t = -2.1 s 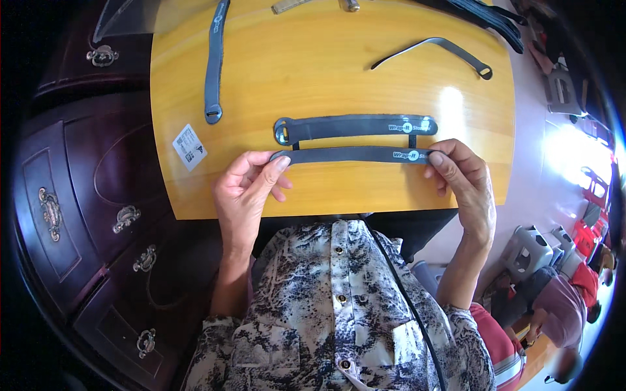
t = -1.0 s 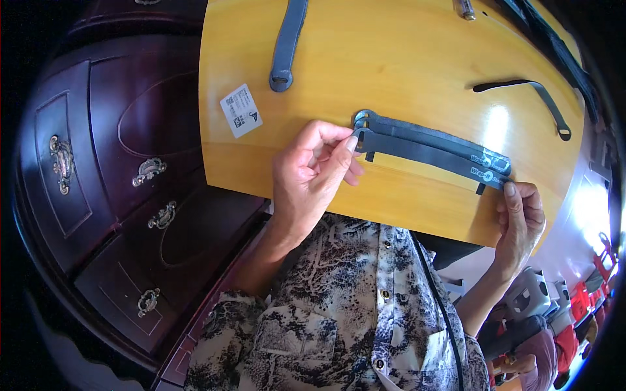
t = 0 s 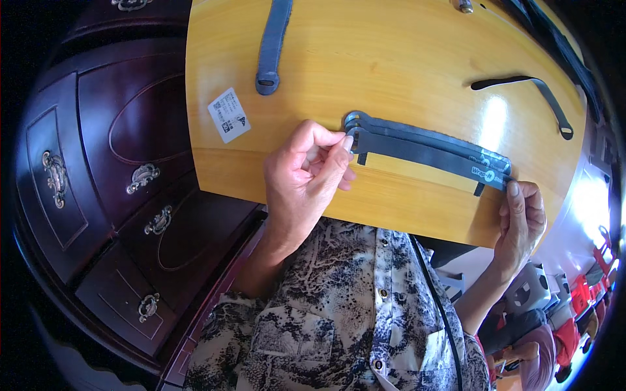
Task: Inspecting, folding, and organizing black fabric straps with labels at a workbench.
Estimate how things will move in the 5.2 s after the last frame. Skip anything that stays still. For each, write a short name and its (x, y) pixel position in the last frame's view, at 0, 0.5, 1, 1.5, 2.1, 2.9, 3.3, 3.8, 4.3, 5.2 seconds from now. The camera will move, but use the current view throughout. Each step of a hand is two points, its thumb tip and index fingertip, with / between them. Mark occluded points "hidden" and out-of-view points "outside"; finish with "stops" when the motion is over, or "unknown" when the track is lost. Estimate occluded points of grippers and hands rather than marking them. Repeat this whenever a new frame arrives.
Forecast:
black fabric strap with label: (432, 156) (432, 155) (434, 152) (439, 153) (440, 153) (441, 152) (442, 146) (442, 133) stops
left hand: (350, 144)/(344, 146) (351, 140)/(344, 147) (355, 138)/(344, 147) (354, 137)/(348, 144) (354, 136)/(346, 146) (354, 135)/(345, 144) (354, 125)/(348, 122) (338, 110)/(339, 105) (419, 156)/(434, 102) (459, 171)/(473, 154)
right hand: (515, 183)/(512, 190) (514, 180)/(510, 187) (514, 176)/(511, 187) (509, 177)/(507, 186) (506, 175)/(505, 188) (506, 173)/(505, 187) (511, 163)/(516, 173) (530, 165)/(519, 161) (471, 104)/(448, 109) (541, 89)/(547, 84)

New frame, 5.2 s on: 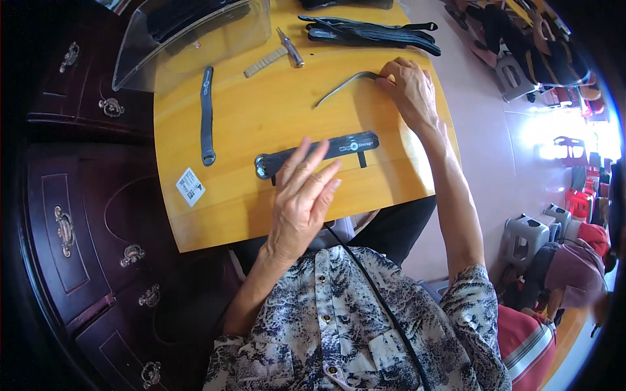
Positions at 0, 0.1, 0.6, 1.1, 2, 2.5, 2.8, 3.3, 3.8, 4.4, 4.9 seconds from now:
black fabric strap with label: (367, 74) (366, 81) (328, 159) (341, 176) (316, 187) (312, 183) (312, 185) (307, 182) stops
left hand: (335, 182)/(336, 163) (344, 190)/(346, 169) (340, 214)/(346, 197) (306, 235)/(300, 213) (262, 208)/(262, 201) (263, 208)/(266, 198) (255, 209)/(260, 201) (254, 200)/(254, 197) (255, 200)/(253, 202) (256, 198)/(252, 205) (249, 197)/(245, 206)
right hand: (382, 79)/(386, 71) (379, 90)/(385, 89) (339, 171)/(350, 182) (348, 171)/(349, 169) (382, 173)/(378, 172) (389, 164)/(387, 167) (390, 166)/(389, 169) (392, 166)/(393, 170) (394, 165)/(395, 170) (394, 164)/(395, 170) (388, 163)/(388, 168)

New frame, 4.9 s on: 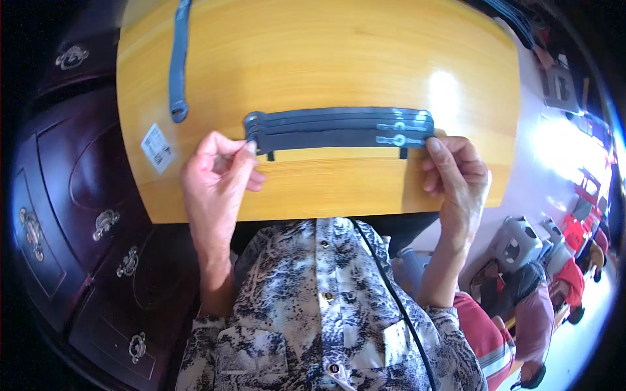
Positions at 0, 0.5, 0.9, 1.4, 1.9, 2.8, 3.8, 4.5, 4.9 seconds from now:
black fabric strap with label: (338, 138) (349, 137) (353, 135) (353, 132) (355, 134) (338, 131) stops
black fabric strap with label: (179, 54) (179, 54) (179, 54) (179, 54) (179, 54) (179, 54) (179, 54) (191, 47) (181, 131)
right hand: (437, 142)/(434, 148) (434, 140)/(432, 147) (430, 137)/(430, 146) (429, 136)/(429, 146) (431, 134)/(433, 146) (385, 119)/(378, 134) (433, 86)/(423, 107) (442, 93)/(430, 118) (283, 140)/(288, 153)

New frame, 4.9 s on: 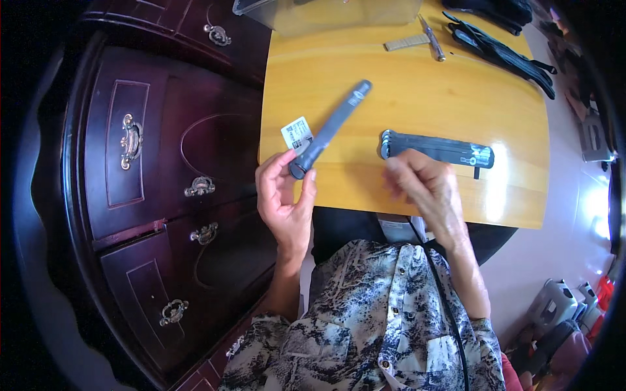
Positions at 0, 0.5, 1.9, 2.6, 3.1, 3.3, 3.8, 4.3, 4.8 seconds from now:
black fabric strap with label: (333, 127) (342, 146) (366, 134) (370, 127) (367, 124) (358, 128) (366, 132) (365, 132) (371, 128)
left hand: (313, 173)/(292, 153) (314, 184)/(299, 171) (367, 183)/(358, 148) (374, 173)/(373, 144) (373, 177)/(376, 151) (363, 177)/(357, 157) (328, 167)/(333, 156) (336, 172)/(331, 156) (334, 167)/(326, 160)
right hand: (393, 163)/(392, 176) (355, 202)/(335, 165) (383, 182)/(381, 170) (393, 174)/(389, 164) (392, 176)/(400, 170) (380, 180)/(385, 175) (358, 177)/(366, 172) (353, 173)/(360, 169) (349, 169)/(359, 162)

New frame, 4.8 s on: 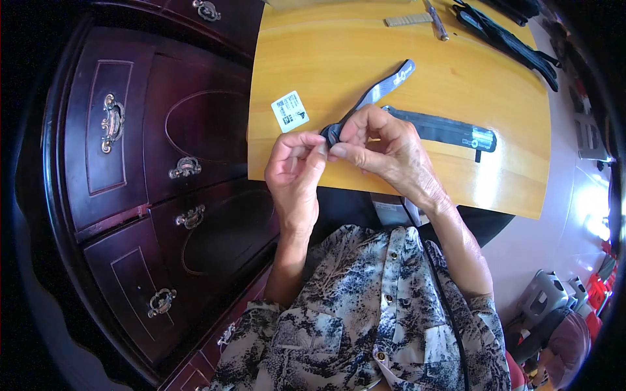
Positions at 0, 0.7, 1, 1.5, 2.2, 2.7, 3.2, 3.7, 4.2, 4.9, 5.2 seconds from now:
black fabric strap with label: (364, 103) (363, 115) (344, 131) (335, 105) (353, 117) (389, 76) outside (513, 34) (475, 126) (436, 177) (426, 166)
black fabric strap with label: (327, 133) (337, 168) (327, 167) (332, 145) (353, 144) (384, 171) (385, 157) (342, 71) (338, 54) stops
left hand: (323, 147)/(314, 139) (325, 154)/(337, 166) (306, 160)/(328, 162) (305, 140)/(327, 141) (349, 145)/(349, 153) (365, 200)/(372, 200) (337, 252)/(339, 247) (323, 109)/(334, 116) (318, 92)/(327, 89) (385, 165)/(384, 159) (368, 157)/(366, 155)
right hand: (339, 148)/(350, 141) (350, 159)/(356, 159) (363, 130)/(363, 135) (326, 160)/(318, 101) (357, 115)/(339, 115) (386, 5)/(370, 31) unknown

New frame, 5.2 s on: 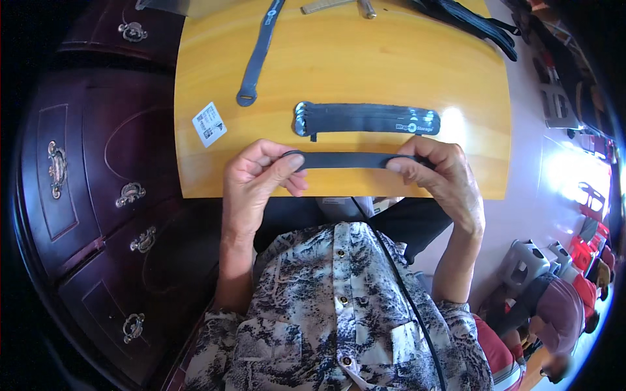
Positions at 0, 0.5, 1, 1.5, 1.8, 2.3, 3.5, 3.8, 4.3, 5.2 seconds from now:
black fabric strap with label: (362, 159) (363, 151) (359, 152) (359, 147) (359, 145) (357, 146) (365, 141) stops
left hand: (296, 158)/(296, 156) (290, 158)/(293, 153) (285, 159)/(284, 153) (288, 154)/(285, 149) (288, 152)/(283, 151) (288, 151)/(281, 154) (285, 145)/(276, 153) stops
right hand: (391, 165)/(398, 167) (431, 153)/(424, 153) (439, 157)/(434, 160) (444, 152)/(443, 161) (445, 150)/(442, 159) unknown

